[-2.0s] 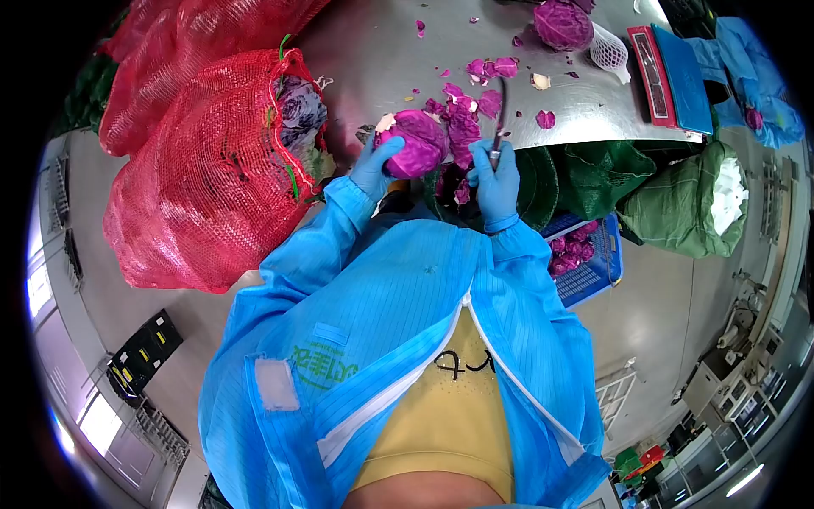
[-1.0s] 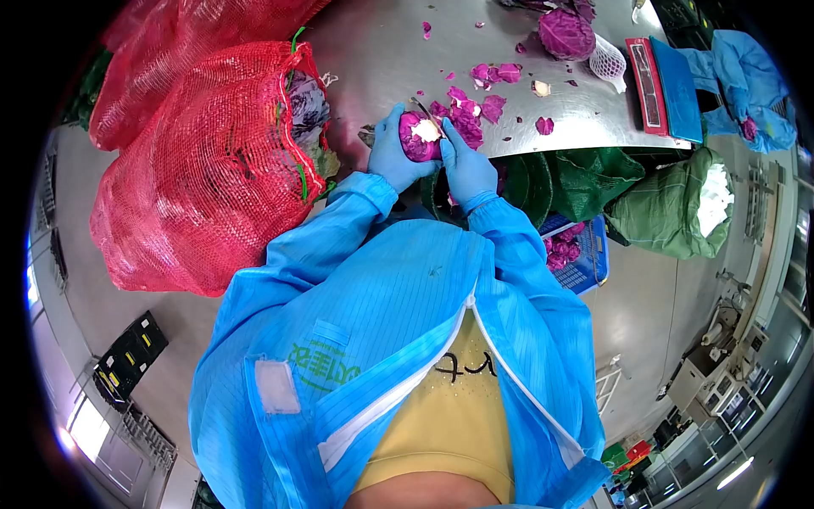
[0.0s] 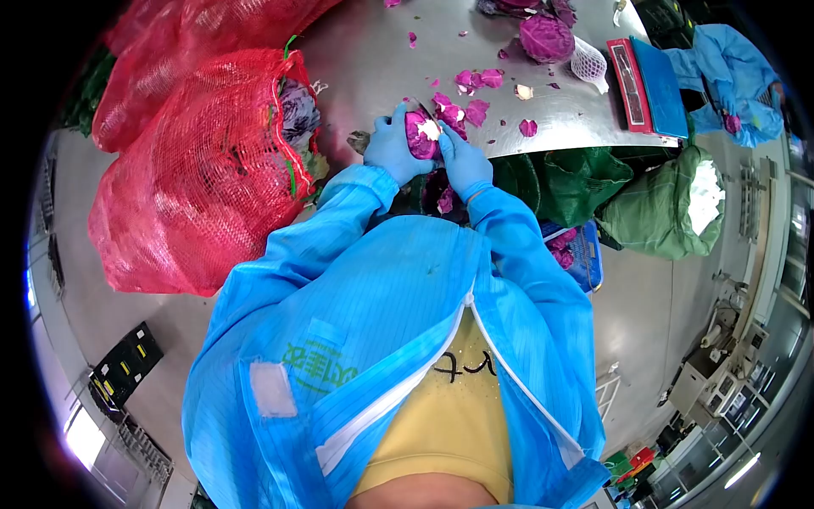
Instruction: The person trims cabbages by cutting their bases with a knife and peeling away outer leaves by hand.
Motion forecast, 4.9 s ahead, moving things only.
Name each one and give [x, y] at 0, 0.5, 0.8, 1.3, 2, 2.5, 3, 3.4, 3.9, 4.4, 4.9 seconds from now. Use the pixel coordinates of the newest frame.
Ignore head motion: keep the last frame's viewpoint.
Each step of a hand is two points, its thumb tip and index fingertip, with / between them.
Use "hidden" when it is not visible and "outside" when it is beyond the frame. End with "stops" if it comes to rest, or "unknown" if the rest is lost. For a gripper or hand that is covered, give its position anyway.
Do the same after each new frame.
purple cabbage head: [422, 135] [416, 142] [405, 150] [393, 151] [397, 149] [413, 156] [414, 167] [401, 142] [412, 151] [404, 159] [401, 162]
curved knife: [432, 120] [444, 120] [473, 122] [462, 131] [506, 143] [480, 131] [464, 141] [492, 142] [464, 127] [441, 136] [432, 157]
left hand: [428, 166]/[398, 107] [425, 170]/[397, 108] [418, 176]/[388, 116] [410, 179]/[374, 123] [408, 160]/[372, 128] [409, 182]/[400, 120] [399, 198]/[416, 126] [400, 158]/[387, 117] [383, 148]/[412, 135] [402, 156]/[391, 134] [397, 159]/[392, 139]
right hand: [440, 138]/[443, 124] [438, 134]/[447, 130] [448, 135]/[451, 139] [439, 148]/[442, 150] [479, 147]/[482, 148] [460, 145]/[471, 136] [450, 163]/[446, 162] [467, 154]/[462, 155] [452, 141]/[442, 128] [433, 158]/[439, 142] [433, 165]/[437, 152]

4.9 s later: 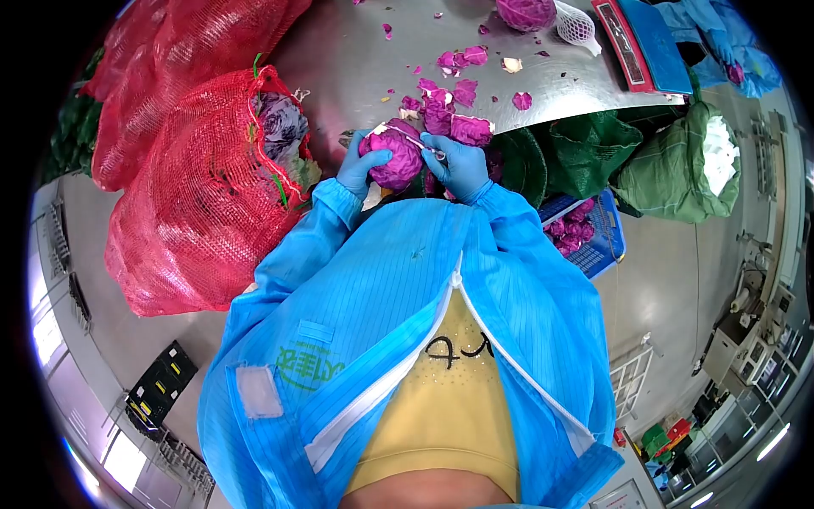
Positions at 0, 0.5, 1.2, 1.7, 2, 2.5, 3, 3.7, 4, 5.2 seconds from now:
purple cabbage head: [392, 155] [399, 155] [397, 149] [392, 146] [397, 144] [399, 140] [414, 140] [387, 142] [394, 153] [413, 160]
curved knife: [421, 145] [482, 118] [441, 120] [450, 115] [458, 112] [470, 102] [498, 129] [477, 120] [432, 129] [447, 122]
left hand: [386, 153]/[381, 133] [396, 160]/[391, 123] [386, 159]/[386, 119] [355, 137]/[399, 125] [361, 129]/[407, 126] [373, 128]/[401, 121] [385, 126]/[421, 120] [357, 129]/[405, 121] [359, 134]/[408, 132] [409, 176]/[405, 122]
right hand: [423, 153]/[425, 140] [466, 111]/[473, 106] [425, 154]/[425, 127] [430, 132]/[430, 135] [434, 124]/[434, 129] [445, 121]/[452, 123] [464, 144]/[473, 140] [447, 145]/[460, 126] [418, 150]/[421, 116] [435, 145]/[428, 128]

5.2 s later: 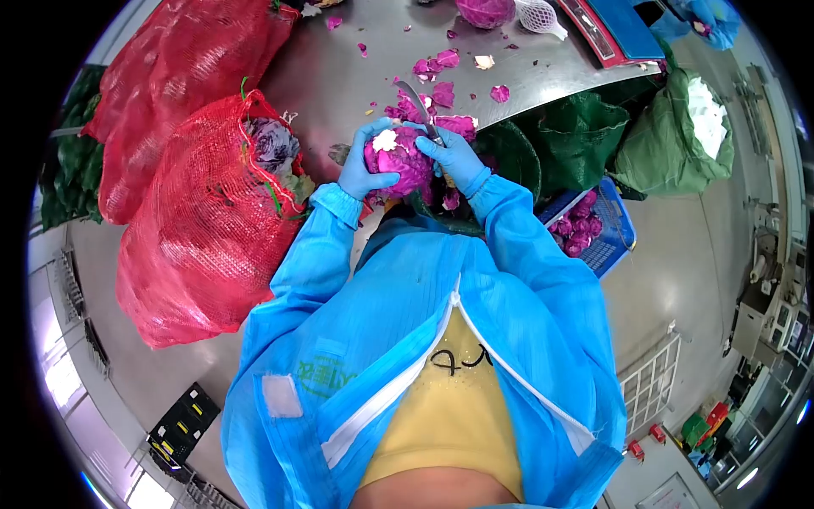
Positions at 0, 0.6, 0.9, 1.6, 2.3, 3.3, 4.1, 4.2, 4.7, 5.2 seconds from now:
purple cabbage head: [399, 160] [403, 156] [397, 158] [414, 142] [409, 157] [393, 149] [396, 150] [398, 149] [403, 146] [404, 144]
curved knife: [426, 118] [434, 140] [434, 132] [443, 128] [463, 113] [449, 137] [409, 136] [408, 136] stops
left hand: [397, 176]/[387, 126] [424, 176]/[369, 130] [417, 180]/[377, 137] [436, 165]/[393, 133] [424, 172]/[391, 131] [403, 161]/[374, 132] [419, 175]/[369, 129] [421, 174]/[371, 127] [423, 170]/[374, 124] [423, 168]/[376, 122]
right hand: [417, 140]/[410, 128] [416, 155]/[425, 134] [421, 156]/[423, 142] [433, 149]/[445, 125] [447, 134]/[446, 130] [436, 141]/[439, 127] [414, 155]/[416, 126] [415, 155]/[417, 126] [419, 147]/[421, 123] [419, 145]/[422, 121]

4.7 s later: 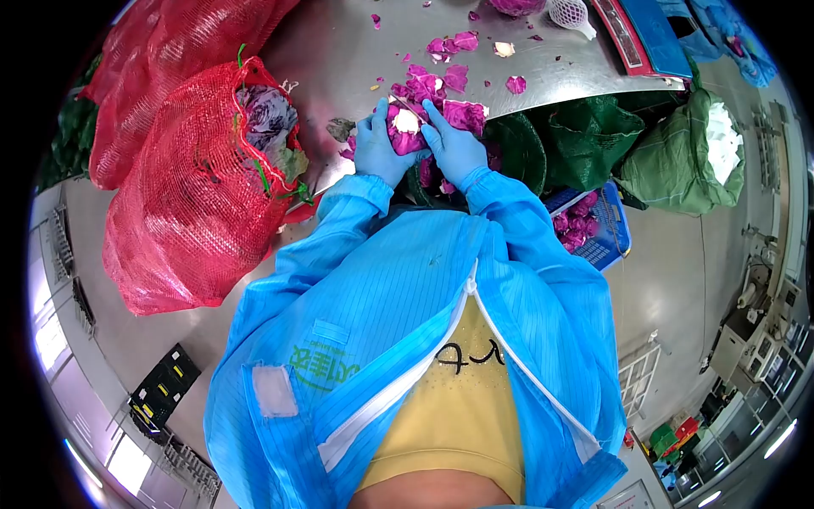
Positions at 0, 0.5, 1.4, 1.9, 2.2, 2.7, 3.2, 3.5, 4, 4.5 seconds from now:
purple cabbage head: [407, 127] [408, 126] [409, 124] [411, 132] [407, 136] [403, 143] [409, 139] [412, 146] [397, 149] [396, 147]
curved knife: [417, 113] [419, 113] [418, 107] [428, 101] [429, 104] [428, 96] [408, 103] [421, 95] [445, 111] [428, 125]
left hand: [425, 155]/[379, 101] [425, 153]/[381, 99] [428, 150]/[380, 98] [426, 159]/[382, 105] [423, 163]/[381, 109] [420, 170]/[378, 115] [424, 168]/[384, 112] [424, 170]/[386, 118] [415, 180]/[368, 128] [416, 181]/[371, 123]
right hand: [423, 131]/[429, 105] [424, 130]/[430, 104] [425, 122]/[430, 103] [430, 114]/[433, 106] [416, 109]/[432, 102] [416, 125]/[421, 119] [423, 116]/[430, 112] [434, 109]/[436, 104] [430, 121]/[442, 113] [422, 132]/[421, 116]

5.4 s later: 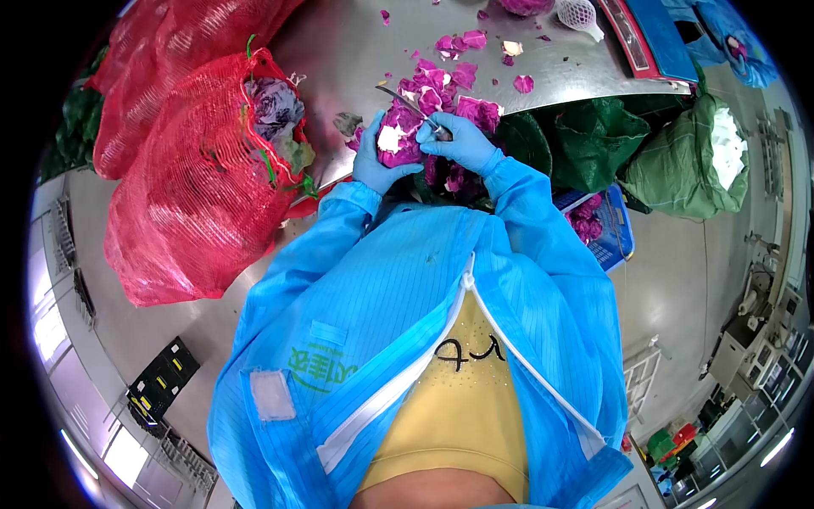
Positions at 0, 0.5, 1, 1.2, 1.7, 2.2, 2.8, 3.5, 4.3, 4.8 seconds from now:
purple cabbage head: [401, 137] [401, 138] [406, 138] [408, 137] [404, 137] [399, 126] [381, 118] [385, 127] [423, 134] [422, 143]
curved knife: [421, 115] [435, 119] [435, 119] [447, 132] [441, 132] [449, 119] [490, 123] [485, 104] [473, 121] [475, 136]
left hand: [421, 173]/[380, 116] [420, 172]/[382, 116] [420, 172]/[385, 113] [424, 171]/[383, 114] [422, 170]/[382, 115] [415, 149]/[376, 110] [370, 111]/[370, 107] [337, 119]/[384, 110] [422, 133]/[406, 110] [419, 149]/[407, 116]
right hand: [422, 150]/[417, 134] [427, 139]/[426, 121] [426, 139]/[430, 130] [441, 145]/[445, 133] [432, 146]/[432, 123] [435, 137]/[442, 127] [472, 128]/[481, 117] [460, 124]/[467, 122] [450, 145]/[455, 120] [457, 138]/[463, 121]

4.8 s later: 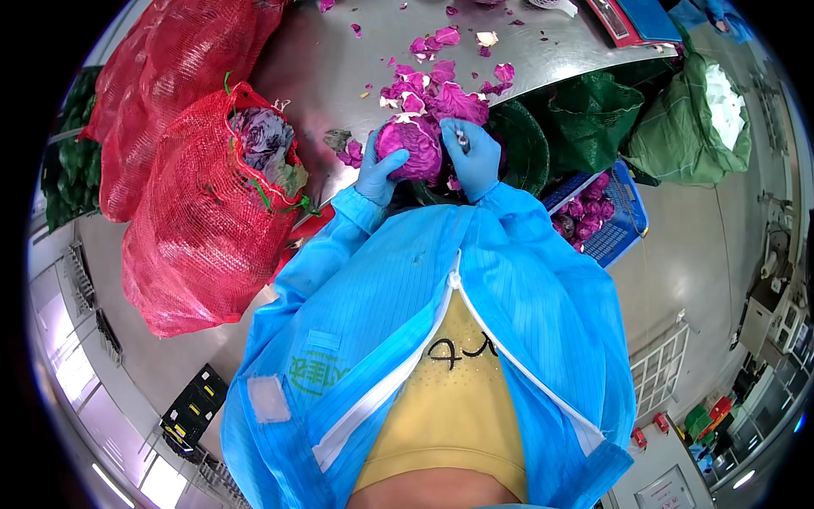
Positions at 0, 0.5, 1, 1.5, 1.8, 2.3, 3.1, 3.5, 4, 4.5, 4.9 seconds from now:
purple cabbage head: [408, 148] [389, 138] [386, 139] [385, 140] [391, 140] [393, 139] [392, 139] [397, 141] [395, 143] [398, 146] [391, 142]
curved knife: [459, 132] [434, 121] [434, 112] [426, 113] [427, 112] [427, 112] [428, 112] [431, 112] [441, 114] [460, 111] [430, 112]
left hand: [405, 154]/[390, 124] [414, 160]/[363, 113] [401, 158]/[361, 114] [394, 153]/[367, 115] [402, 154]/[370, 116] [411, 157]/[370, 115] [407, 157]/[372, 114] [415, 165]/[375, 118] [413, 169]/[377, 117] [411, 172]/[380, 117] [403, 159]/[373, 115]
right hand: [442, 137]/[446, 119] [421, 147]/[430, 127] [412, 145]/[421, 133] [417, 143]/[418, 138] [416, 136]/[423, 119] [418, 141]/[429, 128] [410, 136]/[423, 116] [413, 144]/[428, 124] [420, 135]/[422, 135] [441, 117]/[454, 100] [414, 142]/[421, 127]

